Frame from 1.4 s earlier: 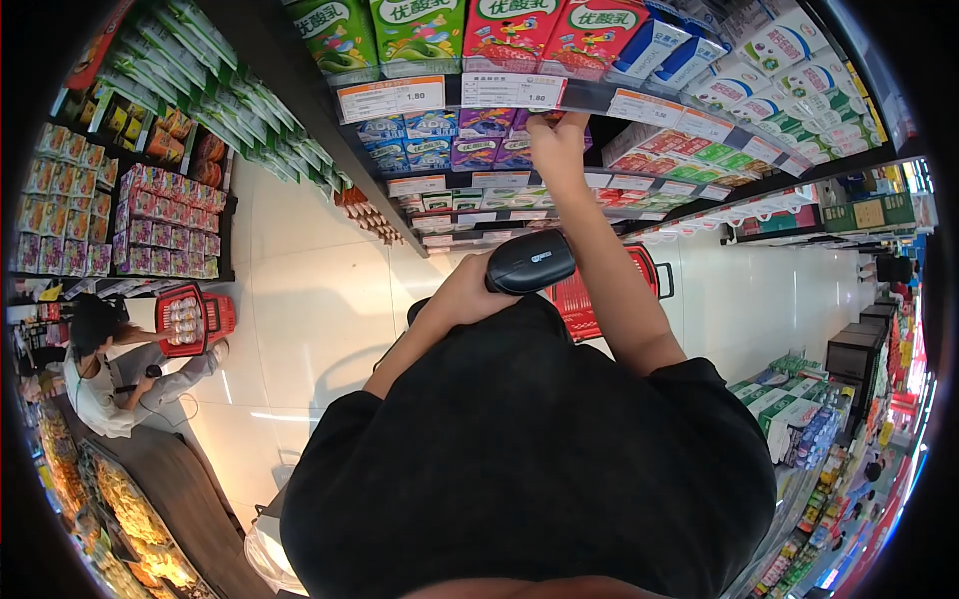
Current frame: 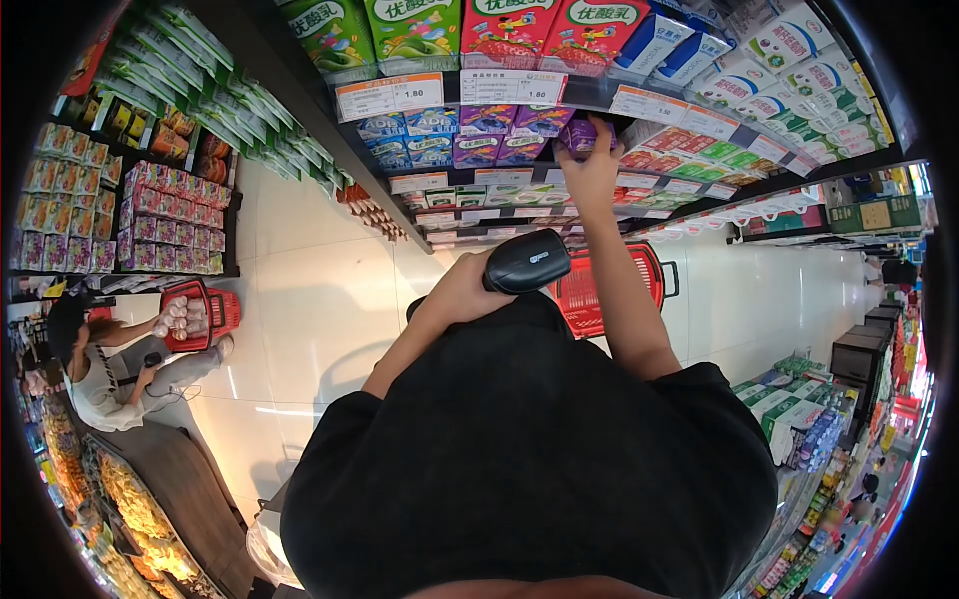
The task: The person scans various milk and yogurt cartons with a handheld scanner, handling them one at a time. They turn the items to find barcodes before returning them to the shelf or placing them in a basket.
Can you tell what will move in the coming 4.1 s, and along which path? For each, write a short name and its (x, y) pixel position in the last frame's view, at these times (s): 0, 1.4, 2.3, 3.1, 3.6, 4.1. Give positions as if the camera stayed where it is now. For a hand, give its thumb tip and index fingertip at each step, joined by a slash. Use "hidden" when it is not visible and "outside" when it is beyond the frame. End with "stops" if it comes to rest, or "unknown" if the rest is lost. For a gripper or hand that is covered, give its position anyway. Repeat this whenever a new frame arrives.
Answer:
purple drink carton: (581, 135) (605, 203) (601, 201) (599, 198) (599, 199) (596, 157)
right hand: (562, 148)/(594, 116) (581, 202)/(633, 185) (578, 200)/(629, 184) (577, 197)/(625, 182) (578, 197)/(619, 185) (565, 162)/(617, 146)

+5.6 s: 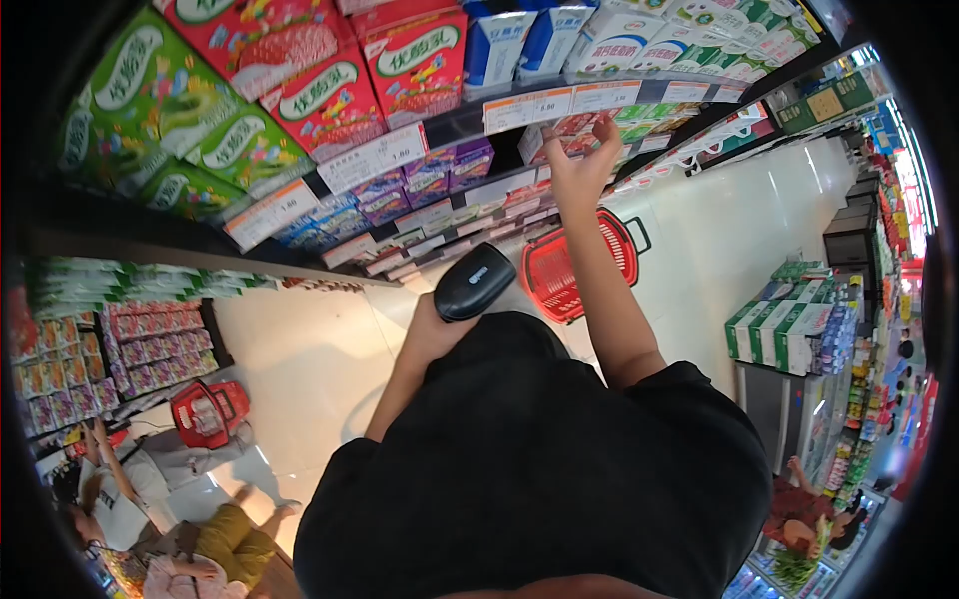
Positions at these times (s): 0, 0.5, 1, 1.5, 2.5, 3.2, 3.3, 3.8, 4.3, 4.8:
black handheld barcode scanner: (475, 282) (489, 240) (495, 233) (536, 226) (537, 223) (531, 215) (530, 217) (522, 222) (492, 228) (494, 237)
red and white milk carton: (577, 132) (561, 147) (589, 189) (609, 193) (605, 185) (624, 173) (623, 174) (618, 178) (565, 149) (526, 160)
left hand: (481, 316)/(477, 292) (499, 270)/(489, 243) (508, 267)/(498, 237) (538, 256)/(534, 226) (539, 253)/(532, 220) (539, 246)/(529, 217) (538, 245)/(530, 216) (531, 252)/(523, 226) (503, 257)/(490, 229) (504, 268)/(489, 229)
right hand: (547, 134)/(604, 121) (539, 162)/(584, 130) (630, 185)/(580, 167) (652, 178)/(613, 157) (652, 170)/(611, 154) (661, 165)/(616, 144) (662, 166)/(615, 148) (647, 181)/(600, 159) (563, 173)/(597, 130) (539, 177)/(567, 130)

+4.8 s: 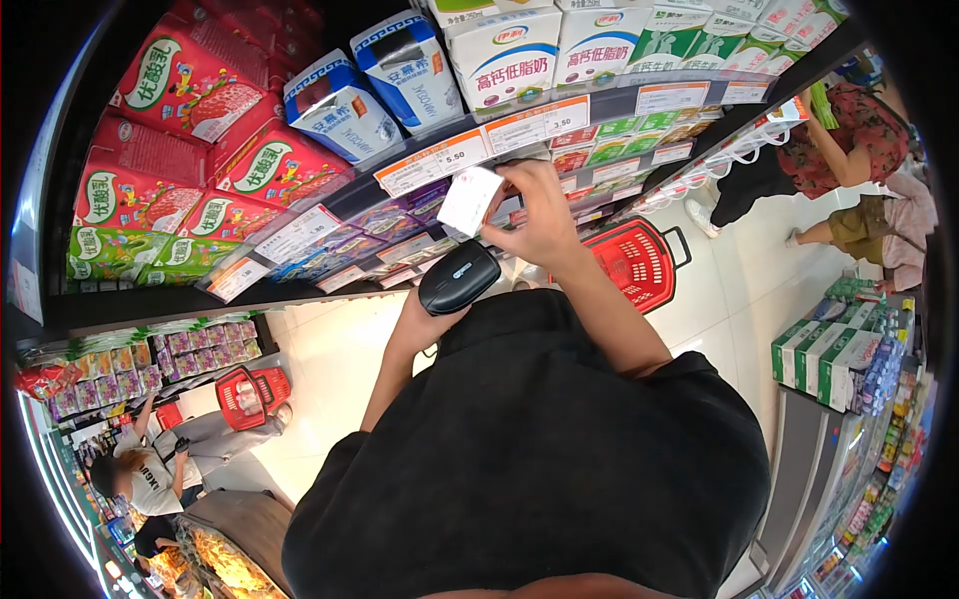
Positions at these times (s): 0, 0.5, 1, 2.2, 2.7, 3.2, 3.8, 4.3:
black handheld barcode scanner: (458, 277) (471, 274) (475, 277) (484, 270) (480, 267) (481, 263) stops
red and white milk carton: (474, 202) (480, 185) hidden hidden (526, 156) stops
left hand: (466, 310)/(455, 268) (479, 308)/(471, 268) (481, 309)/(475, 274) (488, 304)/(483, 271) (484, 301)/(478, 269) (485, 296)/(479, 266) (489, 297)/(484, 268) (488, 293)/(483, 259)
right hand: (486, 222)/(503, 170) (491, 202)/(523, 152) (500, 152)/(561, 125) (625, 135)/(635, 99) (609, 130)/(635, 107) (595, 137)/(609, 123) (577, 159)/(585, 138) (574, 168)/(578, 152)

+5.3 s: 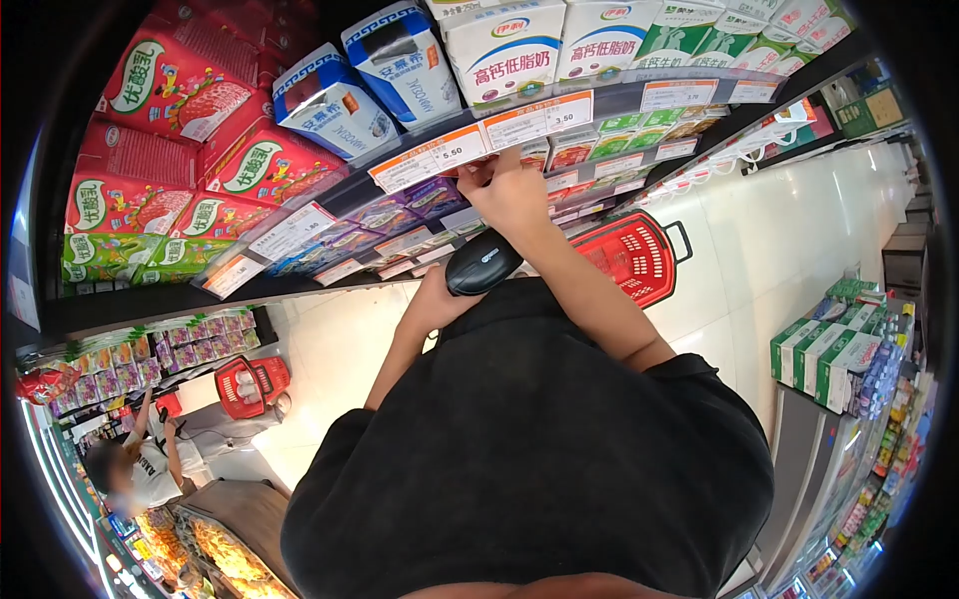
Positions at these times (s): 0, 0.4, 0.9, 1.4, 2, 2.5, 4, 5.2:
black handheld barcode scanner: (482, 262) (487, 262) (485, 262) (489, 264) (490, 273) (488, 273) (485, 238) (497, 267)
red and white milk carton: (491, 168) (474, 169) (457, 174) (468, 177) (470, 175) stops
red and white milk carton: (574, 138) (574, 138) (574, 138) (574, 138) (574, 138) (550, 143) (586, 185) (627, 263)
left hand: (486, 292)/(482, 267) (488, 293)/(486, 269) (484, 296)/(482, 271) (489, 297)/(486, 271) (491, 305)/(486, 280) (488, 306)/(482, 277) (480, 274)/(483, 240) (492, 298)/(493, 260)
right hand: (466, 172)/(497, 151) (481, 163)/(499, 147) (448, 149)/(450, 135) (476, 164)/(475, 133) (479, 166)/(469, 127) (490, 179)/(482, 151) (585, 202)/(613, 163) (657, 264)/(619, 240)

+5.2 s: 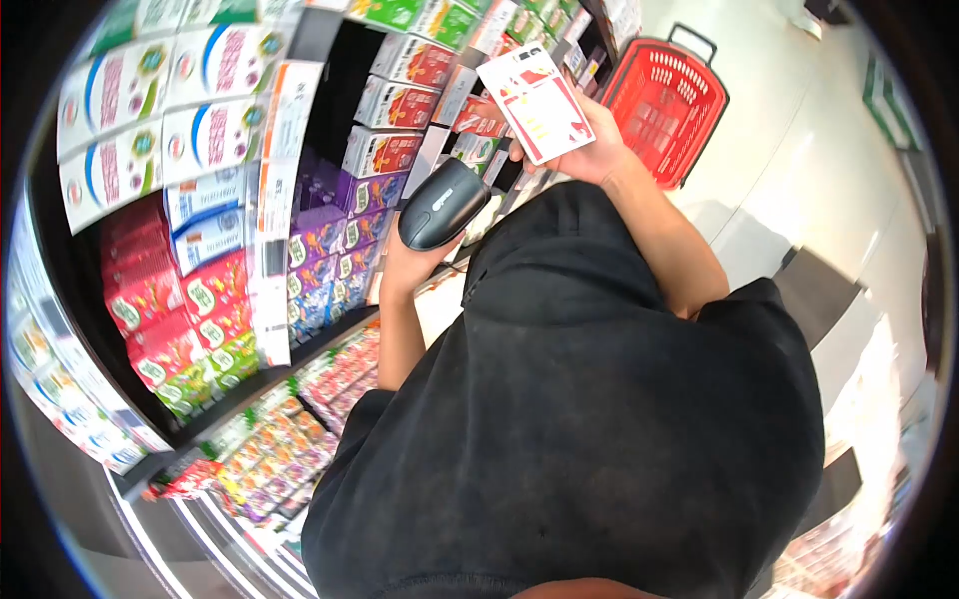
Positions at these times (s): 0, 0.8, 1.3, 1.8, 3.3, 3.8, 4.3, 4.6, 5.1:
black handheld barcode scanner: (444, 205) (433, 212) (440, 204) (437, 201) (450, 225) (420, 229) (414, 240) (424, 236) (433, 229)
red and white milk carton: (535, 103) (472, 98) (473, 106) (505, 93) (475, 158) (437, 153) (381, 87) (363, 84) (376, 54)
left hand: (458, 235)/(437, 202) (452, 240)/(431, 210) (460, 234)/(442, 200) (456, 232)/(438, 197) (471, 261)/(445, 204) (448, 254)/(403, 190) (447, 263)/(406, 219) (450, 262)/(414, 212) (458, 255)/(424, 212)
right hand: (565, 76)/(499, 92) (437, 124)/(461, 65) (445, 117)/(457, 84) (500, 52)/(457, 69) (452, 123)/(438, 146) (439, 192)/(445, 130) (385, 122)/(363, 62) (365, 121)/(355, 53) (359, 81)/(366, 16)

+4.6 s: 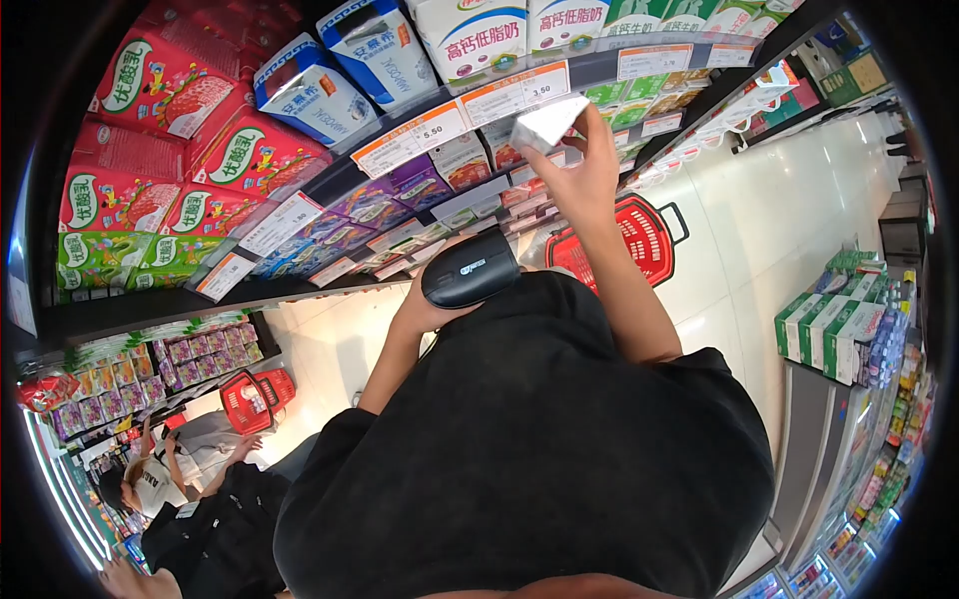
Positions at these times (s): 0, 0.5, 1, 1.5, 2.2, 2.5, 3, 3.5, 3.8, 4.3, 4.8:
black handheld barcode scanner: (470, 270) (474, 266) (474, 266) (437, 266) (440, 254) (473, 262) (490, 260) (457, 258) (471, 256) (472, 253) (445, 262)
red and white milk carton: (462, 162) (462, 162) (461, 165) (495, 176) (532, 274) (577, 215) (573, 198) (557, 213) (535, 222) (503, 197) (484, 154)
red and white milk carton: (550, 124) (566, 110) stops
left hand: (483, 306)/(472, 243) (485, 303)/(472, 246) (480, 306)/(471, 250) (453, 303)/(434, 251) (461, 288)/(460, 260) (480, 293)/(472, 269) (494, 295)/(490, 262) (471, 292)/(464, 243) (483, 293)/(472, 242) (489, 289)/(469, 227) (470, 294)/(455, 240)
right hand: (525, 151)/(575, 103) (532, 110)/(600, 86) (469, 172)/(457, 137) (522, 185)/(499, 149) (561, 221)/(504, 252) (557, 212)/(575, 191) (546, 198)/(604, 177) (591, 179)/(514, 183) (549, 187)/(508, 195) (492, 234)/(523, 182) (470, 174)/(503, 115)

